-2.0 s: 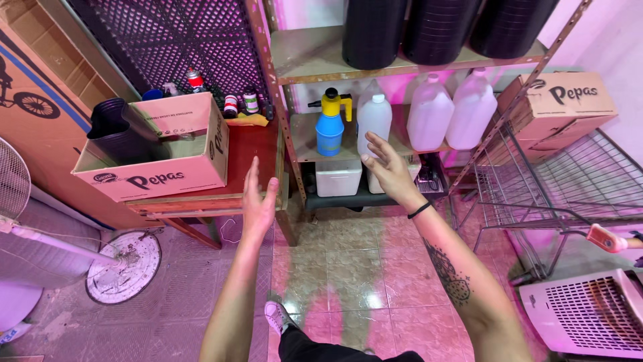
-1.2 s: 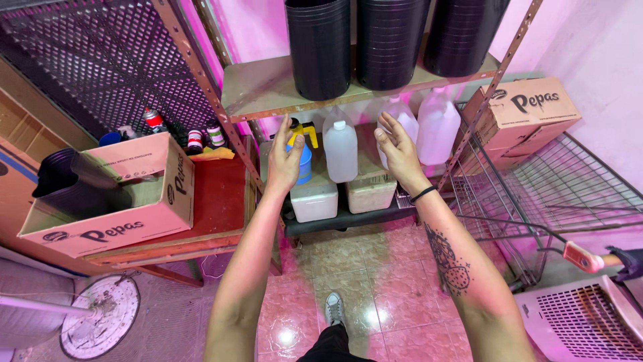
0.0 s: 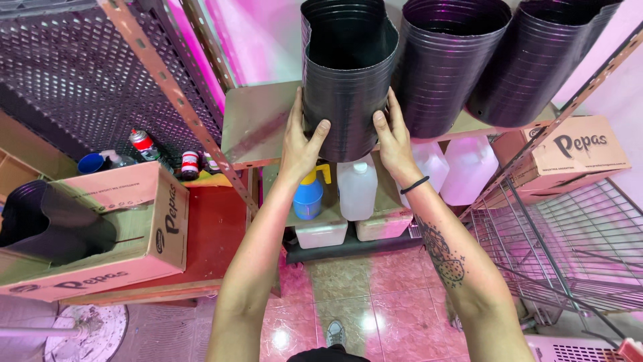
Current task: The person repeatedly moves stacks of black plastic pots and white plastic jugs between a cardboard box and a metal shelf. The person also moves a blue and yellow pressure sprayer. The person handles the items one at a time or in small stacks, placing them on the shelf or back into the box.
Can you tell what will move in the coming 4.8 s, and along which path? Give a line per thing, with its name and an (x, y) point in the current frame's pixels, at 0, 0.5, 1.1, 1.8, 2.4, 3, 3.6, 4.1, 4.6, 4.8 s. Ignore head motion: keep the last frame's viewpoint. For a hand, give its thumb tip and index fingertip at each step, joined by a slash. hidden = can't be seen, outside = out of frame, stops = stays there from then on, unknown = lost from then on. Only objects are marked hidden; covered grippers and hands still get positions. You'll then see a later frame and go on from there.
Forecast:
black plastic pot: (347, 80) (328, 187) (227, 270) (65, 199) (112, 187) (121, 199) (115, 205) stops
left hand: (328, 118)/(298, 86) (306, 228)/(268, 181) (169, 288)/(181, 254) (33, 224)/(44, 205) (99, 207)/(100, 193) (115, 222)/(92, 199) (89, 249)/(48, 231) (149, 344)/(95, 334) (296, 356)/(260, 321) (334, 334)/(303, 294)
right hand: (378, 109)/(389, 84) (364, 207)/(375, 168) (267, 278)/(279, 237) (114, 204)/(128, 185) (136, 188)/(155, 180) (144, 207)/(161, 187) (140, 235)/(140, 203) (252, 292)/(258, 254) (433, 343)/(446, 300) (488, 338)/(504, 299)

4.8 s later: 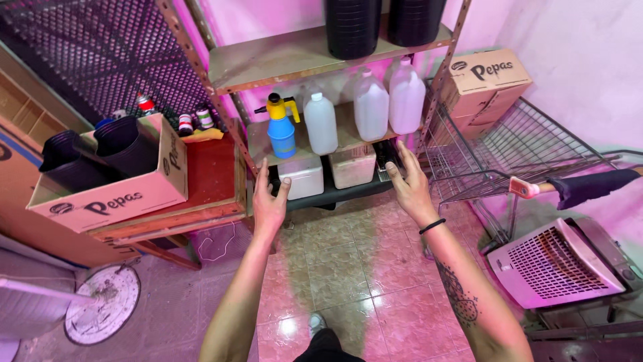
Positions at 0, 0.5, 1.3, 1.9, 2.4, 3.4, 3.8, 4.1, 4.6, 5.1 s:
round black plastic pot: (353, 27) (353, 27) (349, 9) (341, 22) (298, 93) (79, 157) (38, 161) (44, 159) (59, 151) (39, 156)
left hand: (288, 180)/(266, 157) (321, 119)/(303, 101) (332, 29)/(312, 19) (324, 48)/(304, 35) (280, 129)/(258, 109) (64, 188)/(47, 175) (21, 184)/(11, 176) (24, 178)/(16, 173) (41, 168)/(31, 165) (17, 182)/(1, 180)
right hand: (389, 164)/(398, 140) (414, 124)/(421, 106) (380, 19)/(383, 17) (368, 41)/(375, 27) (329, 118)/(334, 97) (112, 172)/(131, 150) (74, 174)/(93, 155) (77, 170)/(97, 153) (85, 158)/(109, 148) (89, 167)/(106, 153)

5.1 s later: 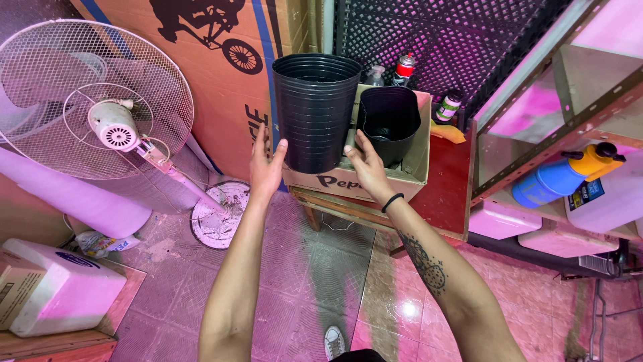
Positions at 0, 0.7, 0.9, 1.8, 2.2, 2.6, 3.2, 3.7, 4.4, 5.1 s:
dented black plastic pot: outside outside outside outside outside outside outside outside outside (410, 150)
left hand: (285, 141)/(262, 124) (493, 293)/(478, 251) (595, 334)/(585, 286) outside outside outside outside outside (634, 273)/(591, 215) (382, 173)/(363, 148)
right hand: (346, 146)/(358, 129) (608, 315)/(622, 278) outside outside outside outside outside outside outside (426, 180)/(445, 151)

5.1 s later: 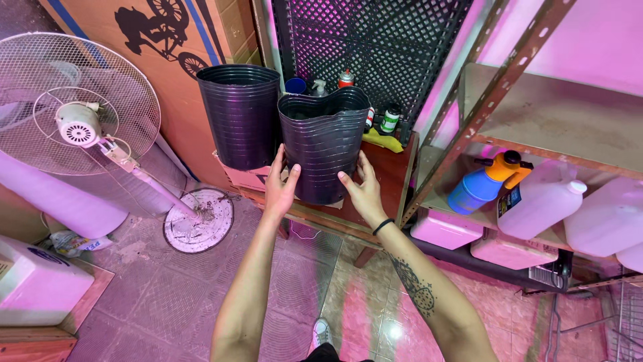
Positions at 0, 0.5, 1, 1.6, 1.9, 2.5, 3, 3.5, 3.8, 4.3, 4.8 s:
dented black plastic pot: (323, 146) (327, 132) (327, 132) (316, 137) stops
blue and yellow pressure sprayer: (485, 182) (485, 182) (485, 182) (485, 182) (485, 182) (485, 182) (485, 182) (495, 201) (496, 202) (495, 212) (456, 248)
left hand: (297, 166)/(282, 143) (304, 145)/(292, 125) (304, 145)/(291, 125) (311, 194)/(296, 168) (361, 250)/(349, 223) (440, 280)/(427, 258) (458, 234)/(446, 220) (478, 201)/(461, 191) (481, 200)/(467, 188) (479, 213)/(462, 200) (436, 254)/(419, 233)
right hand: (339, 173)/(360, 149) (340, 151)/(360, 136) (341, 152)/(361, 137) (378, 210)/(384, 184) (428, 262)/(428, 241) (519, 308)/(513, 296) (519, 258)/(515, 252) (509, 211)/(504, 212) (507, 203)/(500, 206) (500, 220)/(499, 218) (464, 259)/(465, 245)

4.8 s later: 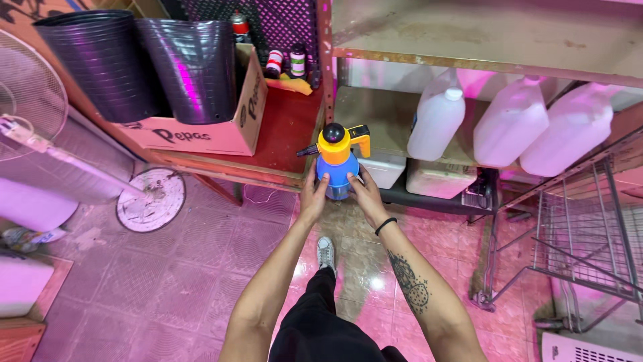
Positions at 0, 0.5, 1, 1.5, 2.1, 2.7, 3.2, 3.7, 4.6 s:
blue and yellow pressure sprayer: (337, 161) (288, 151) (280, 112) (277, 73) (272, 66) stops
left hand: (327, 173)/(315, 158) (284, 165)/(271, 152) (281, 131)/(269, 122) (280, 96)/(268, 93) (273, 86)/(262, 84) (285, 142)/(280, 138) (344, 207)/(340, 194) (395, 183)/(391, 177) (421, 110)/(410, 109)
right hand: (346, 171)/(357, 162) (298, 158)/(307, 150) (289, 114)/(301, 118) (285, 75)/(297, 85) (280, 75)/(293, 82) (309, 150)/(311, 149) (400, 221)/(401, 218) (463, 219)/(464, 216) (460, 108)/(458, 115)

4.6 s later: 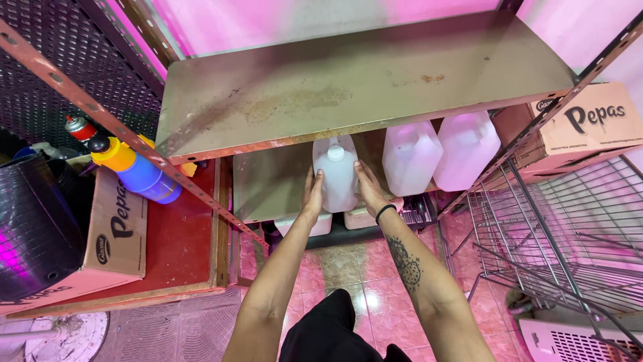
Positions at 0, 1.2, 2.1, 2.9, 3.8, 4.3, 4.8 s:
white plastic jug: (336, 173) (216, 320) (166, 209) (182, 167) (171, 174) stops
left hand: (320, 169)/(311, 165) (190, 346)/(183, 316) (152, 224)/(156, 211) (171, 179)/(172, 171) (208, 299)/(212, 283) (319, 284)/(316, 273) (384, 249)/(375, 236)
right hand: (355, 160)/(359, 160) (246, 320)/(258, 288) (178, 223)/(203, 210) (194, 176)/(218, 170) (284, 316)/(294, 291) (393, 343)/(395, 318) (452, 279)/(452, 263)

